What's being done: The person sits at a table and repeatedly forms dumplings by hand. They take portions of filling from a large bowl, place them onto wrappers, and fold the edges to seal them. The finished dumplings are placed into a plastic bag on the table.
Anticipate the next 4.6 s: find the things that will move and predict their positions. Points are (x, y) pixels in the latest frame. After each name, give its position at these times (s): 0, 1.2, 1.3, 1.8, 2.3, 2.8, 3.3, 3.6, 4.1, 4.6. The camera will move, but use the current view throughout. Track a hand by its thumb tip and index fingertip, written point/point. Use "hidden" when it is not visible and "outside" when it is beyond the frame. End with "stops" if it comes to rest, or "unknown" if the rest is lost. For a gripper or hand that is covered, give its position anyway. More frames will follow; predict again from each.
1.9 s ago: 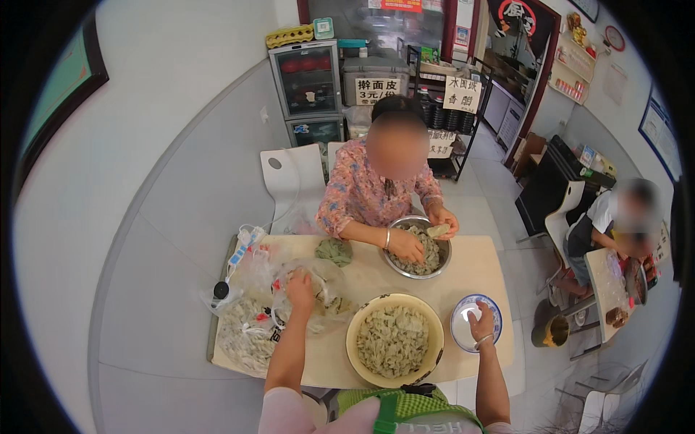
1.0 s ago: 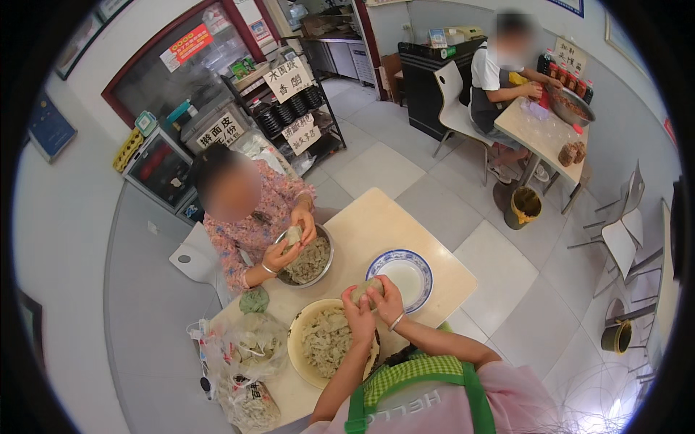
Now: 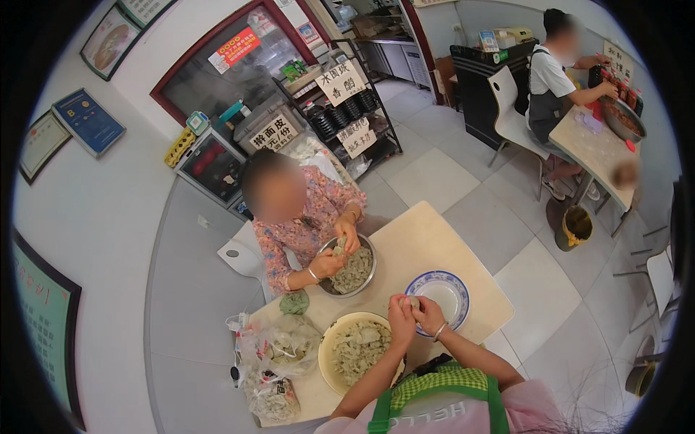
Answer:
left hand: (406, 299)/(403, 297) (413, 289)/(411, 292) (419, 289)/(412, 290) (429, 297)/(423, 296) (438, 292)/(430, 298) (434, 298)/(432, 296) (423, 295)/(420, 297) (428, 293)/(424, 297) (431, 285)/(426, 294) (435, 282)/(430, 291)
right hand: (410, 308)/(412, 301) (417, 299)/(413, 300) (422, 294)/(413, 294) (420, 283)/(408, 292) (416, 289)/(406, 292) (413, 289)/(406, 297) (406, 290)/(398, 292) (409, 294)/(401, 295) (411, 292)/(403, 293) (414, 292)/(407, 292)

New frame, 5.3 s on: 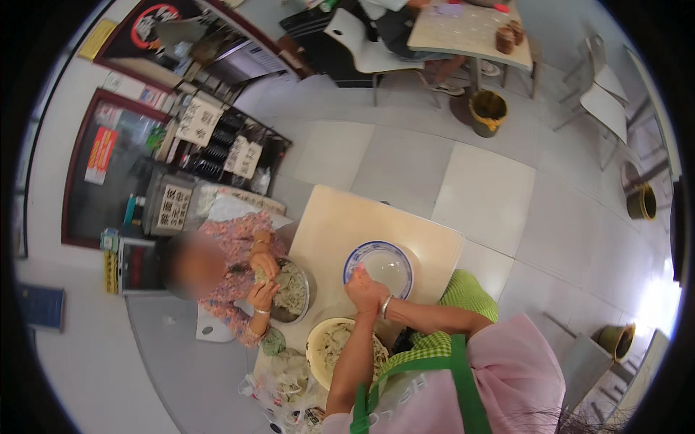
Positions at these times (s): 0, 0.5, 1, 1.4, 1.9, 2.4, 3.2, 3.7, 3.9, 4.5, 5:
pale green spongy dough piece: (362, 285) (372, 281) (342, 331) (344, 332) (344, 332) hidden hidden hidden hidden hidden hidden
pale green spongy dough piece: hidden hidden hidden (292, 371) (286, 393) (332, 325) (356, 293) (362, 285) (365, 290) (363, 292) (360, 284)
left hand: (361, 266)/(366, 274) (366, 273)/(365, 277) (302, 393)/(294, 391) (292, 370)/(284, 367) (291, 402)/(280, 397) (335, 331)/(325, 319) (339, 285)/(346, 284) (351, 281)/(360, 288) (347, 284)/(361, 285) (371, 286)/(366, 286) (366, 270)/(362, 268)
right hand: (361, 276)/(354, 280) (369, 266)/(362, 272) (338, 337)/(332, 331) (348, 302)/(339, 293) (349, 302)/(343, 293) (344, 327)/(334, 307) (362, 284)/(359, 279) (362, 285)/(365, 277) (364, 288)/(362, 282) (363, 273)/(358, 282) (349, 267)/(343, 273)

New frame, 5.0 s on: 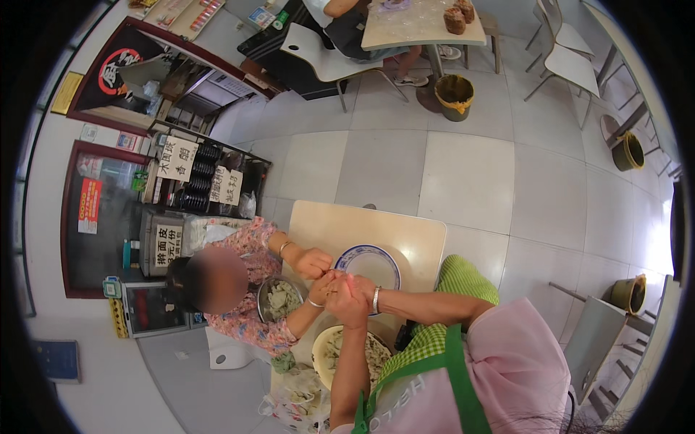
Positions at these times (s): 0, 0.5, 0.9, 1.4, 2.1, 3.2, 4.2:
pale green spongy dough piece: (347, 291) (343, 291) (343, 296) (336, 290) (343, 295) (352, 291) (362, 286)
left hand: (348, 276)/(345, 275) (344, 276)/(345, 280) (339, 281)/(337, 281) (332, 287)/(331, 282) (351, 292)/(346, 288) (352, 275)/(354, 281) (351, 278)/(358, 283)
right hand: (335, 276)/(330, 283) (337, 279)/(334, 287) (338, 281)/(335, 289) (337, 273)/(342, 277) (337, 269)/(333, 289) (338, 291)/(338, 290) (356, 278)/(355, 287)

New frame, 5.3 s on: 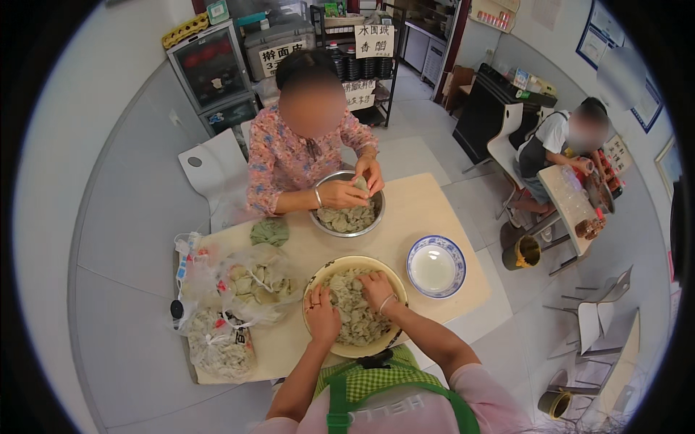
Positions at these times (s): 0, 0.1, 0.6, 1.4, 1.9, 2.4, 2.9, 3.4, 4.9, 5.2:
left hand: (331, 305)/(326, 291) (341, 303)/(335, 287) (366, 309)/(360, 287) (361, 303)/(358, 300) (357, 301)/(359, 312) (358, 301)/(358, 302) (352, 305)/(354, 317) (356, 303)/(350, 296) (359, 302)/(356, 312) (348, 300)/(351, 302)
right hand: (368, 291)/(358, 278) (365, 291)/(363, 277) (372, 295)/(370, 291) (364, 307)/(367, 302) (374, 289)/(375, 288) (362, 300)/(364, 298) (371, 291)/(365, 286) (363, 303)/(362, 297) (367, 298)/(372, 295) (363, 307)/(360, 298)

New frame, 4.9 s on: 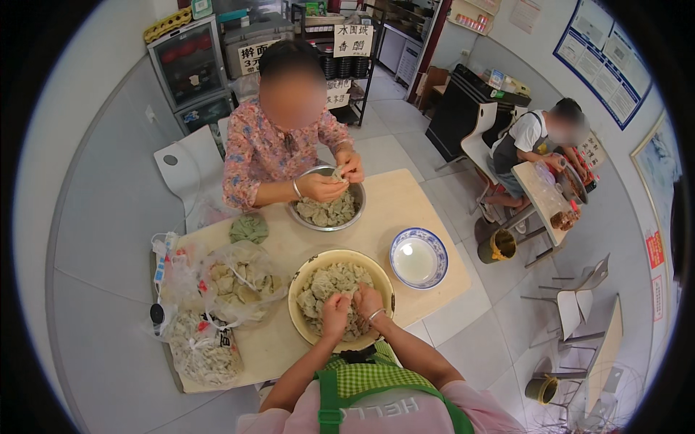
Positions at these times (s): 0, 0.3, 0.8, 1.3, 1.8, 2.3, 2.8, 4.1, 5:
left hand: (347, 295)/(345, 306) (335, 294)/(338, 297) (345, 295)/(340, 304) (340, 294)/(349, 300) (348, 301)/(347, 303) (350, 297)/(347, 300) (357, 300)/(351, 297) (338, 294)/(341, 303) (356, 310)/(355, 296)
right hand: (354, 292)/(358, 288) (351, 301)/(346, 292) (347, 305)/(350, 305) (353, 295)/(355, 287) (350, 303)/(354, 292) (363, 296)/(362, 280) (364, 303)/(366, 287) (364, 294)/(360, 288) (367, 286)/(364, 274)

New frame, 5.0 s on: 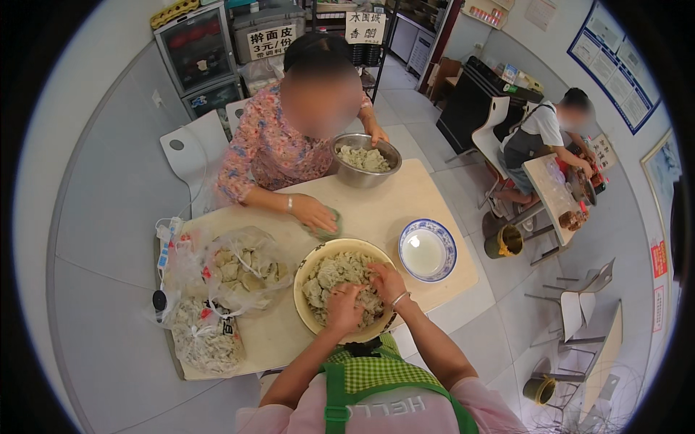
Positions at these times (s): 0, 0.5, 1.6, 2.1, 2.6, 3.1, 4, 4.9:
pale green dough slice: hidden hidden hidden (328, 288) (319, 283) (350, 291) stops
left hand: (361, 301)/(361, 286) (331, 284)/(334, 276) (324, 299)/(327, 293) (318, 282)/(319, 274) (316, 283)/(315, 277) (349, 289)/(346, 290) (349, 290)/(345, 286) (353, 294)/(349, 294)
right hand: (374, 277)/(371, 265) (362, 289)/(363, 284) (348, 272)/(349, 262) (329, 305)/(330, 276) (333, 283)/(337, 265) (353, 293)/(355, 293) (352, 293)/(357, 292) (358, 292)/(359, 284)

